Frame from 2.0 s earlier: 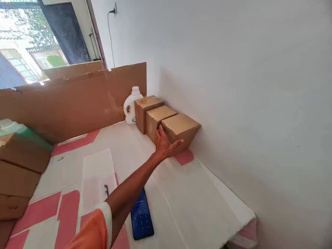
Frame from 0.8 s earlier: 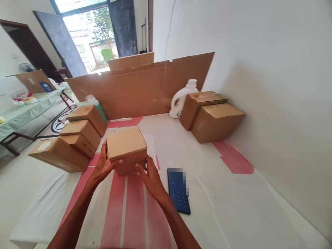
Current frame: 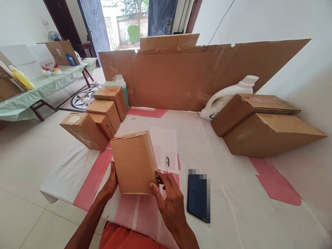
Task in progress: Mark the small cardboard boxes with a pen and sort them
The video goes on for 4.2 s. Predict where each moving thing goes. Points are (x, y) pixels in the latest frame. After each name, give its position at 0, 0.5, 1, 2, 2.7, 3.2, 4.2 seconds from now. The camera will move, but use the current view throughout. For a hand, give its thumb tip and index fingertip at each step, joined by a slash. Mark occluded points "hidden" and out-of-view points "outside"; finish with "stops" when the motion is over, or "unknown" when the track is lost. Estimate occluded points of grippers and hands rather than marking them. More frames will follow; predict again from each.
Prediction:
plain cardboard box with large torn hole: (134, 163) (140, 158) (148, 166) (146, 212) (159, 204) (155, 206) (158, 211)
black and clear pen: (168, 164) (168, 164) (168, 164) (168, 164) (168, 167) (204, 200) (231, 189)
left hand: (112, 161)/(128, 159) (120, 171)/(127, 163) (146, 196)/(136, 162) (134, 196)/(141, 179) (149, 201)/(148, 172) (155, 197)/(151, 168) (153, 200)/(150, 170)
right hand: (152, 182)/(153, 172) (157, 174)/(154, 164) (178, 176)/(167, 167) (142, 196)/(154, 183) (167, 178)/(171, 182) (184, 187)/(178, 182) (198, 171)/(191, 171)

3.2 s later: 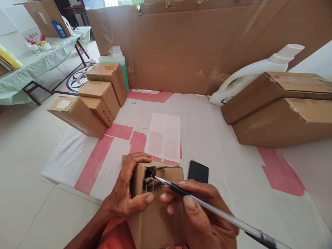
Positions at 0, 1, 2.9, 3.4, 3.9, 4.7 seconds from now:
plain cardboard box with large torn hole: (155, 207) (158, 213) (148, 219) (128, 225) (141, 217) (144, 198)
black and clear pen: (218, 212) (260, 206) (188, 164) stops
smartphone: (198, 173) (198, 173) hidden (165, 248) outside (211, 191)
left hand: (155, 198)/(151, 163) (153, 201)/(149, 165) (152, 194)/(154, 169) (140, 192)/(148, 166) (141, 190)/(147, 167) (128, 172)/(132, 156)
right hand: (192, 193)/(184, 187) (211, 173)/(200, 172) unknown

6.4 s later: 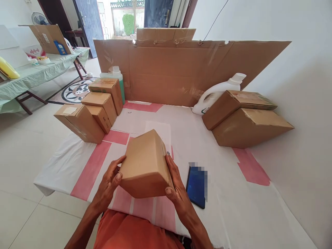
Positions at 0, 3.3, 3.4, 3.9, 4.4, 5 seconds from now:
plain cardboard box with large torn hole: (146, 166) (70, 140) stops
plain cardboard box with small corner hole: (250, 128) (239, 125) (205, 120) (146, 145) (163, 143) (148, 150)
left hand: (119, 169)/(124, 156) (222, 123)/(215, 120) (183, 126)/(184, 122) (129, 169)/(129, 155) (141, 149)/(139, 142) (130, 160)/(128, 153)
right hand: (165, 185)/(166, 155) (254, 142)/(241, 134) (214, 142)/(207, 134) (160, 167)/(161, 157) (167, 159)/(172, 150) (165, 163)/(164, 155)

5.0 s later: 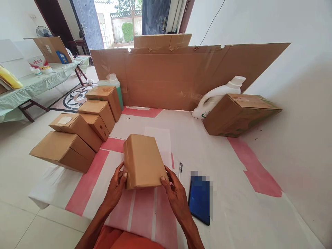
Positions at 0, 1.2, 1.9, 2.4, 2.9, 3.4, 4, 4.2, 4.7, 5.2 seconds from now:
plain cardboard box with small corner hole: (144, 162) (154, 164) (138, 219) (141, 226) (140, 222) (140, 223) (143, 220) (143, 219) stops
black and clear pen: (180, 171) (180, 171) (180, 171) (180, 171) (180, 171) (179, 174) (189, 190) (184, 186) (189, 186) (178, 170)
left hand: (126, 172)/(125, 162) (132, 159)/(132, 152) (148, 174)/(143, 164) (153, 178)/(150, 180) (153, 176)/(150, 177) (152, 177)/(149, 175) (155, 189)/(150, 175) (155, 189)/(150, 176) (156, 188)/(152, 175) (155, 186)/(151, 173)
right hand: (163, 175)/(162, 165) (167, 180)/(175, 158) (154, 188)/(152, 173) (160, 179)/(157, 170) (172, 175)/(171, 172) (176, 185)/(177, 187) (165, 178)/(164, 178) (162, 177)/(161, 179) (167, 179)/(168, 186) (173, 181)/(174, 185)

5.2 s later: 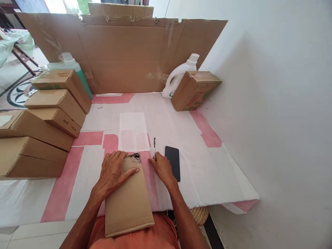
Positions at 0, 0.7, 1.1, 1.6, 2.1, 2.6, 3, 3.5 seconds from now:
plain cardboard box with small corner hole: (128, 197) (128, 197) (128, 201) (121, 218) (120, 216) (130, 198) (130, 193) (130, 190)
black and clear pen: (155, 147) (153, 159) stops
smartphone: (173, 163) (171, 162) (178, 166) (145, 189) (147, 187) (170, 162) (173, 166) (174, 165)
left hand: (135, 167)/(131, 157) (136, 167)/(131, 157) (134, 173)/(129, 160) (129, 173)/(130, 167) (127, 172)/(131, 164) (135, 169)/(130, 156) (133, 165)/(128, 152) (102, 190)/(96, 170)
right hand: (152, 158)/(153, 161) (166, 168)/(176, 167) (174, 173)/(169, 164) (166, 181)/(131, 188) (157, 177)/(132, 183) (179, 159)/(168, 166) (177, 164)/(177, 169) (162, 179)/(163, 166)

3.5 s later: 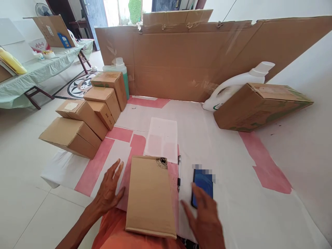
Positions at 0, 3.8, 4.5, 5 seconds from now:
cardboard box with green print: (258, 107) (235, 122) (148, 157) (160, 162)
left hand: (123, 184)/(123, 164) (198, 120)/(196, 117) (118, 167)/(123, 158) unknown
right hand: (187, 199)/(191, 184) (221, 145)/(222, 139) (159, 182)/(165, 166) (164, 185)/(163, 176)

